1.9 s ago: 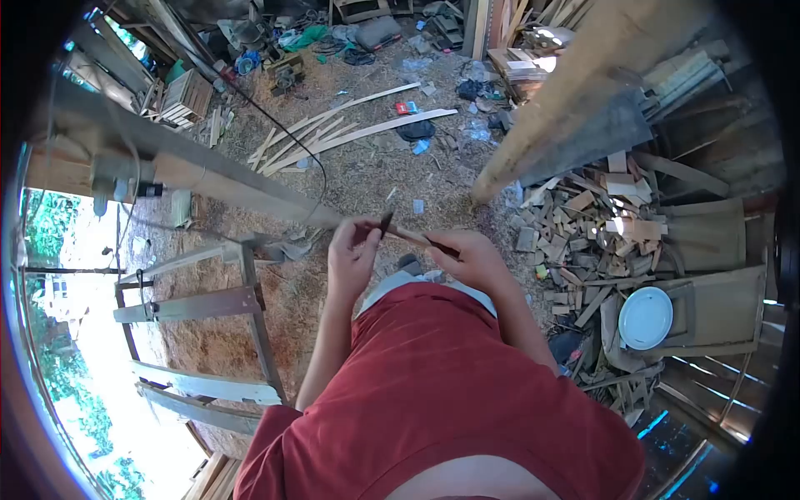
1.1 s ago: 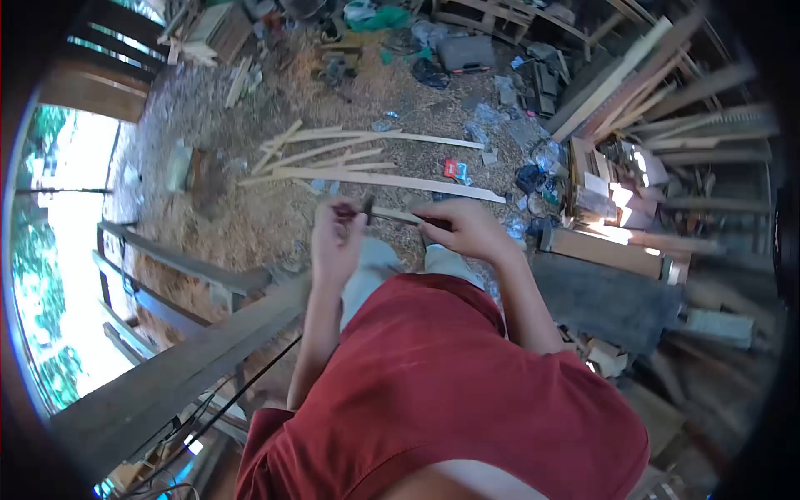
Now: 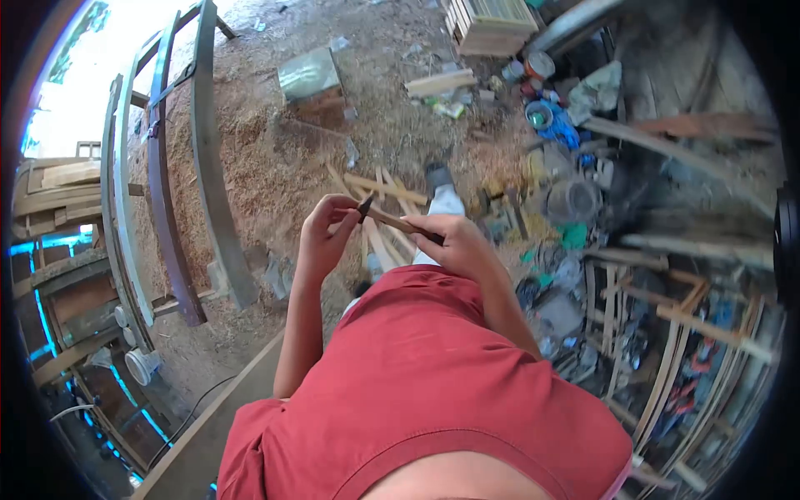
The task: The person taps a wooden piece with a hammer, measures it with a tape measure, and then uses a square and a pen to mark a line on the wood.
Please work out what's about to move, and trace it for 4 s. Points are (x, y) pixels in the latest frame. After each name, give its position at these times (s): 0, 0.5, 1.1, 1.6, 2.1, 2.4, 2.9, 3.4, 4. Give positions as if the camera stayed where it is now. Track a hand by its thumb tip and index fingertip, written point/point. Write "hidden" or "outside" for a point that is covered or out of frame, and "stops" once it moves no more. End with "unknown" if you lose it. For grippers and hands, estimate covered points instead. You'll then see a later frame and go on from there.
wooden-handled hammer: (398, 224) (393, 22) (221, 16) (185, 125) (261, 123) (321, 146) (315, 130) (296, 97) (320, 145)
left hand: (355, 217)/(356, 210) (355, 35)/(354, 30) (201, 39)/(200, 40) (197, 143)/(196, 148) (316, 102)/(319, 106) (373, 110)/(372, 111) (368, 100)/(366, 104) (339, 80)/(337, 87) (367, 146)/(370, 148)
right hand: (413, 240)/(404, 220) (411, 18)/(398, 15) (236, 6)/(224, 12) (182, 104)/(174, 121) (258, 110)/(258, 126) (320, 137)/(320, 147) (318, 128)/(317, 140) (298, 94)/(297, 108) (323, 141)/(322, 152)

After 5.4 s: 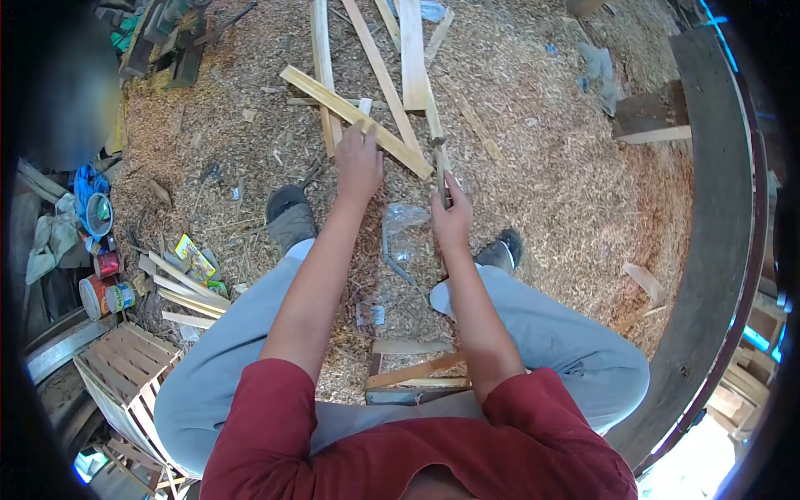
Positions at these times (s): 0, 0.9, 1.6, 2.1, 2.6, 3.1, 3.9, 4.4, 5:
wooden-handled hammer: (444, 181) (654, 252) (678, 460) (656, 447) (656, 443) (657, 438) (659, 441) (653, 461) (663, 458)
short pale wooden slat: (359, 120) (521, 230) (714, 409) (687, 360) (679, 349) (679, 345) (680, 344) (703, 350) (709, 342)
left hand: (379, 152)/(374, 126) (617, 229)/(626, 198) (714, 439)/(721, 424) (705, 396)/(698, 380) (699, 390)/(690, 370) (701, 390)/(688, 370) (700, 389)/(690, 369) (688, 408)/(698, 409) (683, 413)/(691, 410)
right hand: (435, 194)/(448, 173) (651, 259)/(671, 219) (675, 465)/(694, 447) (654, 451)/(666, 438) (656, 445)/(665, 433) (657, 440)/(666, 430) (657, 443)/(668, 435) (652, 463)/(664, 455) (655, 462)/(671, 454)

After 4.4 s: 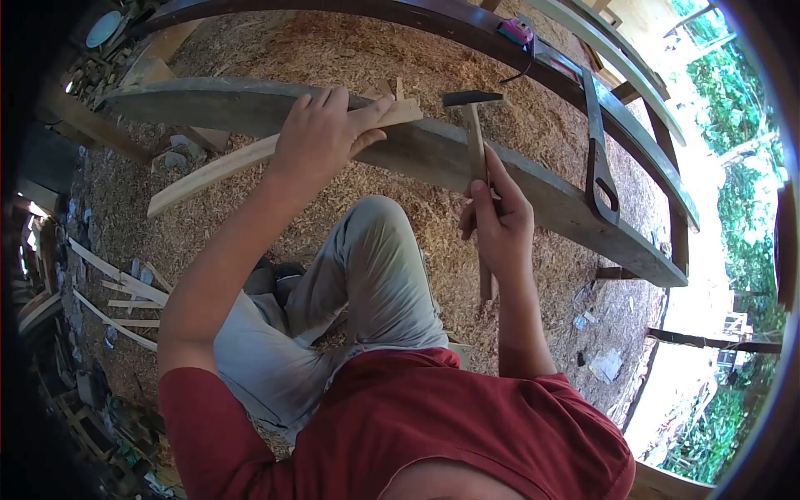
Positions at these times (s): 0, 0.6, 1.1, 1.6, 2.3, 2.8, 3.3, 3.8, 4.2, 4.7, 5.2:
wooden-handled hammer: (480, 177) (483, 153) (487, 137) (485, 143) (495, 142) (500, 148) (515, 124) (539, 98) (521, 124) (556, 107) (509, 143)
short pale wooden slat: (275, 145) (285, 118) (293, 107) (293, 107) (306, 107) stops
left hand: (375, 129)/(392, 95) (395, 128)/(407, 101) (403, 122)/(408, 96) (400, 122)/(401, 98) (417, 127)/(419, 103) (422, 117)/(414, 99) (421, 118)/(404, 105) stops
right hand: (478, 183)/(487, 146) (483, 175)/(484, 133) (495, 161)/(487, 114) (494, 171)/(478, 124) (504, 163)/(494, 113) (508, 171)/(495, 127) (520, 151)/(501, 102) (533, 130)/(523, 70) (513, 131)/(497, 97) (532, 106)/(527, 75) (501, 154)/(487, 117)

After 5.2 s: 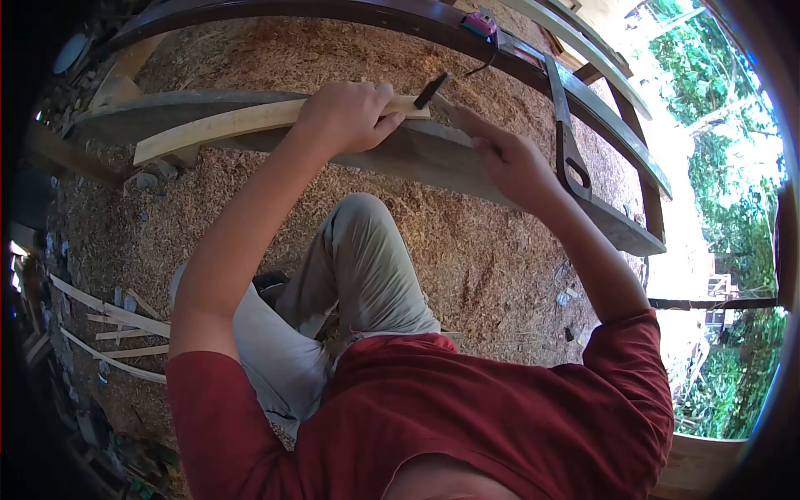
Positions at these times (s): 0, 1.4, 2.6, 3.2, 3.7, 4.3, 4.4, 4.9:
wooden-handled hammer: (481, 131) (475, 131) (453, 58) outside stops
short pale wooden slat: (280, 115) (274, 109) (368, 134) (343, 78) (321, 85) (362, 78) (357, 75) (384, 78)
left hand: (397, 111)/(375, 99) (394, 112)/(372, 96) (367, 76)/(361, 72) outside (191, 38)/(202, 33) (173, 89)/(190, 79) (168, 92)/(184, 81) (194, 97)/(215, 94)
right hand: (475, 142)/(458, 109) (477, 142)/(456, 109) (453, 74)/(453, 68) outside (400, 8)/outside (510, 143)/(517, 99) (519, 134)/(524, 91) (519, 113)/(518, 80)

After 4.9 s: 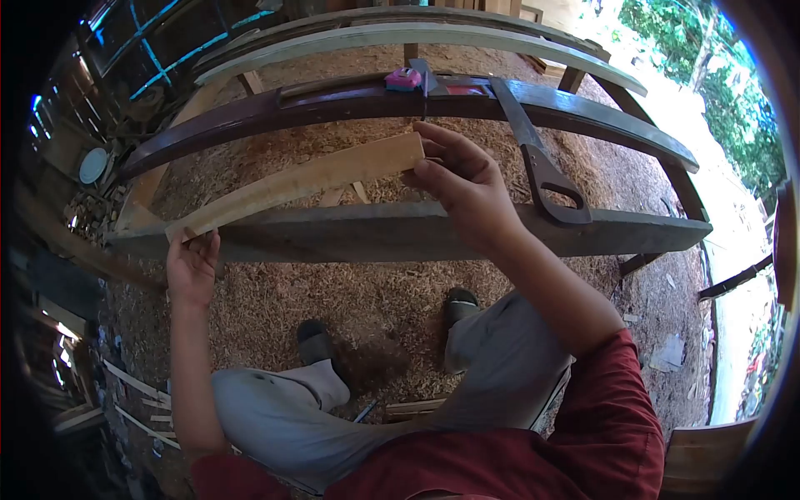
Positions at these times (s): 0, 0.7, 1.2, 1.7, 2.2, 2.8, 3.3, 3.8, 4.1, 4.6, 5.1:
short pale wooden slat: (298, 182) (390, 240) (386, 272) (377, 278) (387, 245) (379, 247) (359, 239) (329, 276) (330, 266) (316, 280) (318, 257)
pink and blue tape measure: (404, 81) (404, 81) (404, 81) (404, 81) (404, 81) (392, 78) (402, 168) (388, 237) (382, 241) (381, 289) (389, 271)
left hand: (177, 230)/(193, 224) (325, 255)/(331, 238) (386, 268)/(392, 233) (379, 253)/(380, 229) (359, 152)/(354, 139) (349, 147)/(348, 145) (321, 149)/(330, 152) (350, 220)/(354, 232) (358, 223)/(358, 236) (308, 202)/(303, 220) (280, 193)/(313, 206)
right hand: (418, 165)/(412, 128) (454, 177)/(445, 158) (426, 206)/(416, 193) (414, 207)/(400, 197) (401, 110)/(402, 96) (386, 81)/(403, 67) (370, 181)/(397, 138) (365, 257)/(378, 217) (362, 258)/(372, 221) (358, 270)/(366, 273) (366, 244)/(366, 258)

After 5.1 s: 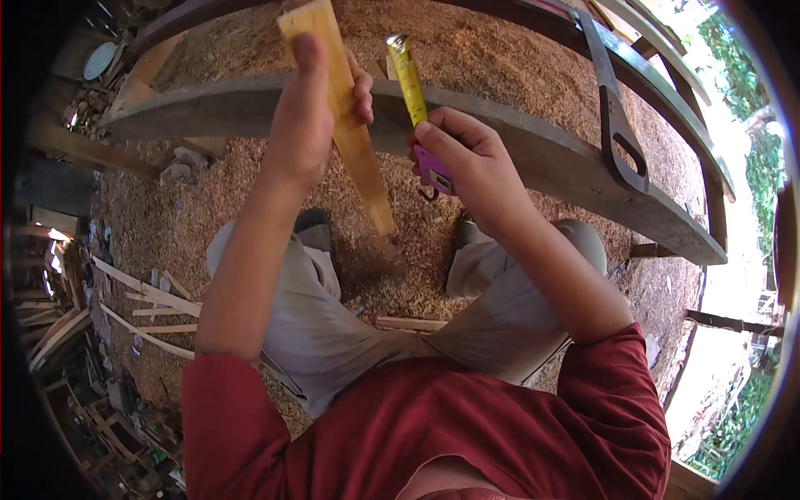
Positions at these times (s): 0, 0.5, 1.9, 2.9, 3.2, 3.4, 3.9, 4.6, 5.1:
short pale wooden slat: (351, 131) (374, 143) (315, 135) (315, 138) (323, 133) (317, 132) (318, 117) (337, 93) (351, 89)
pink and blue tape measure: (436, 169) (419, 177) (439, 209) (456, 184) (458, 177) (460, 176) (471, 159) (487, 150) (530, 123)
left hand: (319, 40)/(356, 69) (324, 91)/(392, 89) (135, 107)/(210, 68) (101, 134)/(146, 97) (99, 128)/(154, 85) (127, 87)/(159, 83) (178, 98)/(231, 56) (365, 91)/(389, 111) (293, 80)/(330, 82)
right hand: (418, 128)/(412, 146) (394, 139)/(384, 149) (398, 182)/(414, 177) (416, 189)/(431, 163) (422, 182)/(439, 163) (416, 180)/(438, 172) (431, 155)/(450, 154) (440, 153)/(467, 124) (482, 128)/(508, 91)

